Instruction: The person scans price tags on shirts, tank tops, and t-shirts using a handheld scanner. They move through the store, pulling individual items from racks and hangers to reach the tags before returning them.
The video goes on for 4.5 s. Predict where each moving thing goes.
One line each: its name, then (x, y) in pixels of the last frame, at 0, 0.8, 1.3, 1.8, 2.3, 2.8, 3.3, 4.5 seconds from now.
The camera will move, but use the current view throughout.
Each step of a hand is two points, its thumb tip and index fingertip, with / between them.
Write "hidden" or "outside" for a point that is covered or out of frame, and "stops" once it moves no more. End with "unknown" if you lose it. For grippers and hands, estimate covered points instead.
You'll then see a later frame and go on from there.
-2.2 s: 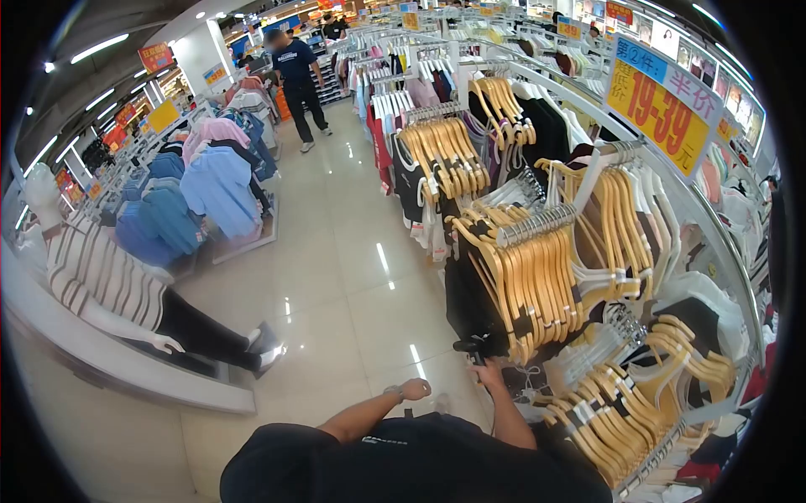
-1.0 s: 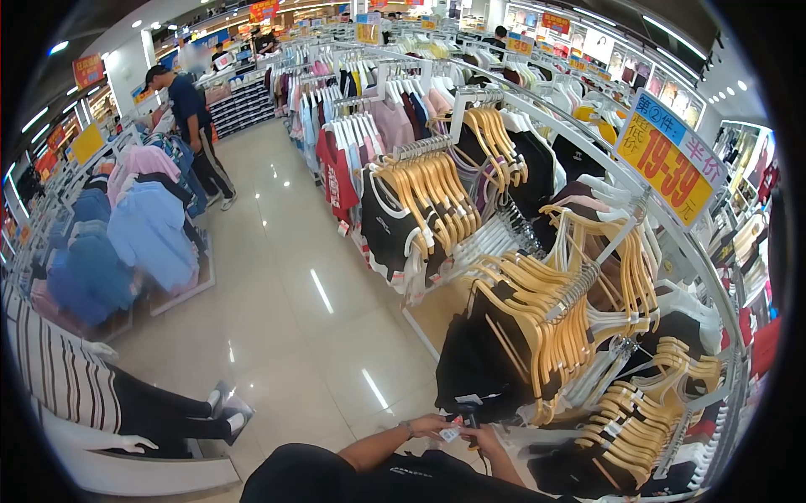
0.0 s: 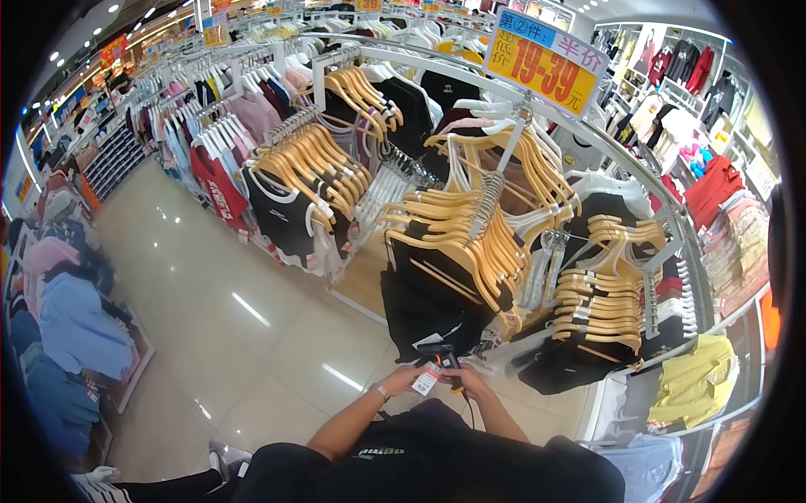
black and orange barcode scanner: (447, 360) (460, 363) (457, 360) (454, 363) (467, 362) (465, 364) (475, 374) (466, 373)
black camisole: (435, 299) (430, 306) (427, 304) (430, 302) (437, 309) (433, 303) (443, 318) (414, 319)
left hand: (429, 365)/(432, 375) (428, 368)/(430, 377) (423, 369)/(429, 379) (422, 377)/(421, 384) (424, 377)/(424, 384) (412, 379)/(405, 354) (412, 365)/(419, 369) (399, 375)/(413, 381)
right hand: (444, 371)/(441, 369) (456, 368)/(446, 362) (452, 370)/(441, 365) (450, 371)/(438, 366) (465, 365)/(448, 363) (465, 369)/(447, 368) (480, 380)/(464, 380) (462, 379)/(448, 375)

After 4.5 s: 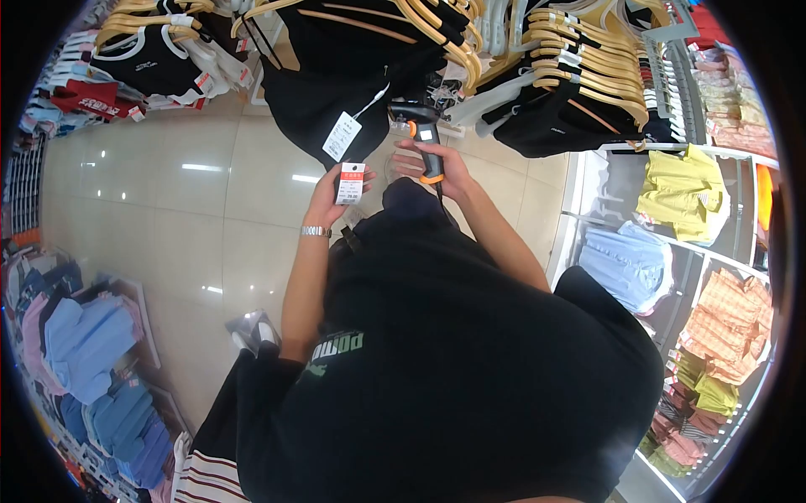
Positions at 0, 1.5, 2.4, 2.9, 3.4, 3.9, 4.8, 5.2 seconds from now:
black and orange barcode scanner: (426, 136) (447, 178) (465, 245) (422, 196) (327, 178) (247, 146) (229, 87) (173, 92)
black camisole: (338, 86) (358, 108) (369, 138) (363, 65) (351, 59) stops
black tank top with white trim: (144, 65) (144, 65) (144, 65) (144, 65) (144, 65) (144, 65) (156, 66) (116, 73)
left hand: (340, 162)/(361, 163) (370, 179)/(390, 180) (386, 222)/(393, 222) (373, 176)/(377, 177) (255, 204)/(262, 198) (203, 186)/(204, 183) (185, 86)/(191, 100) (146, 105)/(158, 116)
right hand: (423, 145)/(403, 143) (450, 195)/(427, 192) (467, 261)/(447, 260) (418, 213)/(411, 204) (327, 194)/(333, 193) (248, 161)/(262, 159) (223, 97)/(228, 102) (171, 103)/(168, 106)

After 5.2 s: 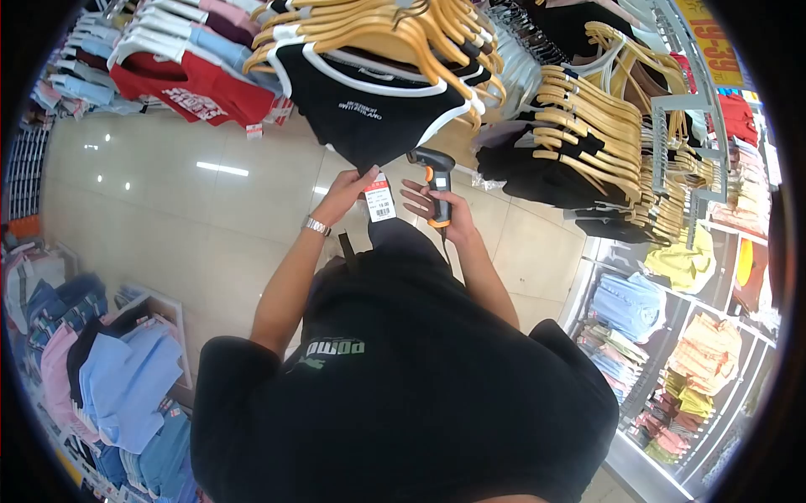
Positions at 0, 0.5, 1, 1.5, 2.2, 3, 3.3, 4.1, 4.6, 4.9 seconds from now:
black and orange barcode scanner: (438, 180) (409, 247) (420, 247) (415, 196) (354, 161) (264, 163) (216, 166) (232, 222) (230, 223) (194, 233)
black tank top with white trim: (363, 113) (330, 170) (337, 159) (360, 114) (341, 105) stops
red t-shirt with white lettering: (195, 96) (195, 96) (195, 96) (195, 96) (195, 96) (194, 97) (171, 109) (174, 177) (155, 184) (156, 179)
left hand: (376, 169)/(379, 184) (357, 208)/(356, 222) (372, 215)/(363, 225) (371, 183)/(367, 172) (280, 171)/(276, 168) (230, 137)/(238, 135) (207, 172)/(217, 169) (170, 203)/(191, 192) (131, 233)/(132, 222) (150, 234)/(146, 214)
right hand: (437, 193)/(426, 192) (412, 265)/(396, 264) (418, 266)/(403, 263) (412, 210)/(404, 208) (358, 175)/(362, 178) (261, 181)/(263, 174) (214, 182)/(212, 183) (241, 241)/(221, 233) (225, 244)/(222, 223) (187, 255)/(190, 231)

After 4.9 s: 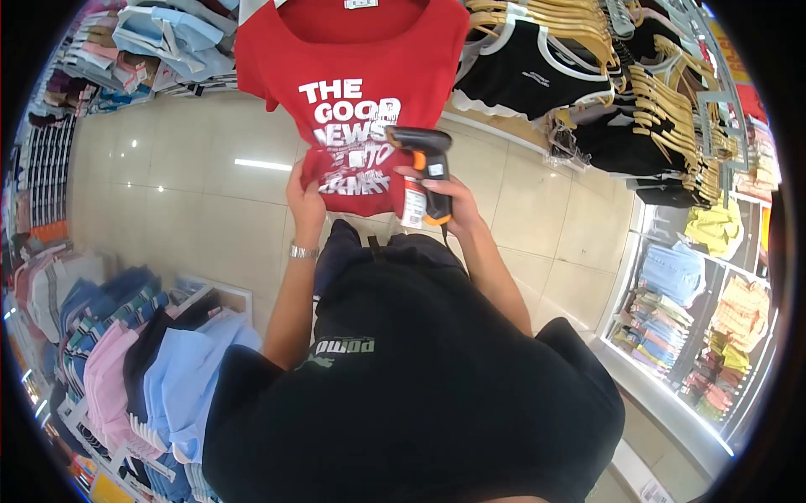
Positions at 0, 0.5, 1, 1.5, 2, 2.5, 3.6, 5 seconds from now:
black and orange barcode scanner: (432, 163) (432, 158) (439, 152) (431, 145) (403, 125) (376, 121) (260, 83) (144, 93)
red t-shirt with white lettering: (353, 107) (377, 87) (371, 91) (365, 85) (352, 82) (350, 43) stops
light blue sailor-collar shirt: (170, 43) (170, 43) (170, 43) (170, 43) (170, 43) (170, 43) (166, 38) (144, 72)
left hand: (315, 178)/(311, 154) (392, 176)/(381, 147) (398, 183)/(376, 151) (390, 177)/(375, 156) (329, 164)/(330, 171) (285, 163)/(288, 164) (202, 50)/(196, 49) (164, 107)/(175, 111)
right hand: (432, 185)/(410, 165) (434, 172)/(412, 167) (449, 164)/(414, 155) (437, 161)/(406, 159) (402, 134)/(389, 137) (373, 135)/(384, 136) (258, 91)/(269, 91) (140, 103)/(144, 96)

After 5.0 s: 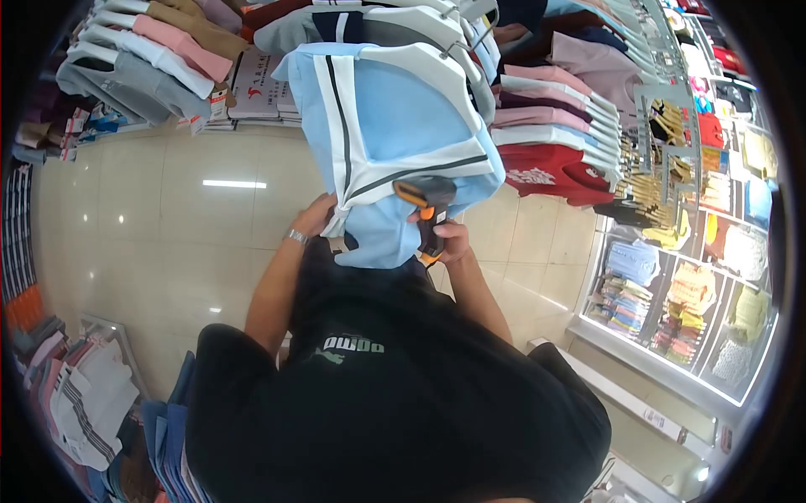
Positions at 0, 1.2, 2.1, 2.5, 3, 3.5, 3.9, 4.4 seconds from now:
black and orange barcode scanner: (432, 211) (452, 270) (447, 257) (461, 259) (465, 258) (436, 236) (426, 179) (327, 189)
light blue sailor-collar shirt: (384, 157) (384, 215) (409, 180) (413, 182) (412, 177) (386, 161) (374, 105) (374, 105)
left hand: (340, 191)/(350, 195) (321, 291)/(333, 276) (400, 272)/(397, 256) (405, 267)/(408, 258) (414, 265)/(416, 256) (405, 255)/(394, 248) (323, 249)/(320, 241) (230, 277)/(227, 272)
right hand: (438, 229)/(417, 210) (458, 287)/(434, 271) (452, 272)/(428, 257) (466, 272)/(441, 262) (470, 272)/(446, 262) (437, 251)/(429, 250) (422, 192)/(421, 193) (327, 203)/(337, 203)

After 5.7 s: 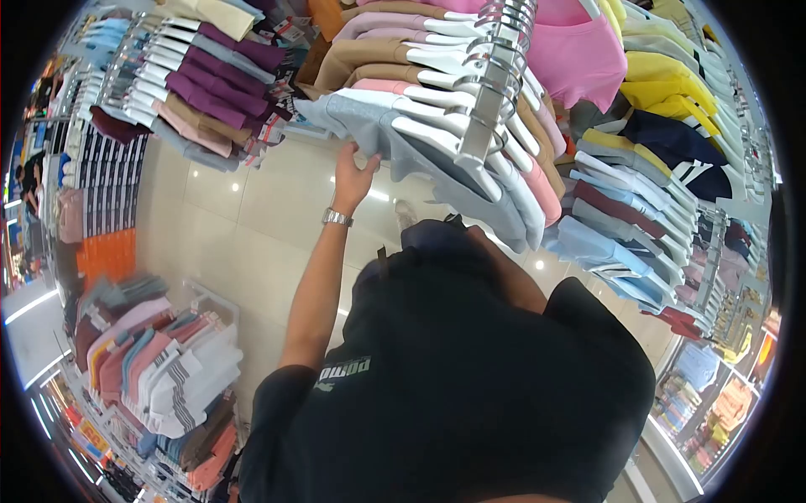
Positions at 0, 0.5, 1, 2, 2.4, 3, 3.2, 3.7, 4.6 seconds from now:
black and orange barcode scanner: hidden hidden (433, 287) (453, 320) (403, 292) (382, 334) (379, 336) (366, 314) (390, 314)
gray Eddie Bauer t-shirt: (409, 161) (409, 170) (403, 194) (379, 243) (358, 260) (369, 254) (386, 248) (378, 260) (384, 263)
left hand: (378, 157)/(361, 143) (381, 186)/(383, 181) (361, 233)/(360, 225) (343, 279)/(357, 262) (314, 258)/(337, 257) (333, 255)/(331, 242) (341, 276)/(343, 268) (334, 310)/(351, 317) (353, 332)/(361, 332)
right hand: (450, 231)/(455, 236) (457, 243)/(459, 249) (430, 300)/(430, 301) (441, 332)/(449, 304) (398, 303)/(390, 281) (379, 353)/(371, 332) (373, 350)/(368, 330) (357, 327)/(362, 322) (383, 325)/(375, 314)

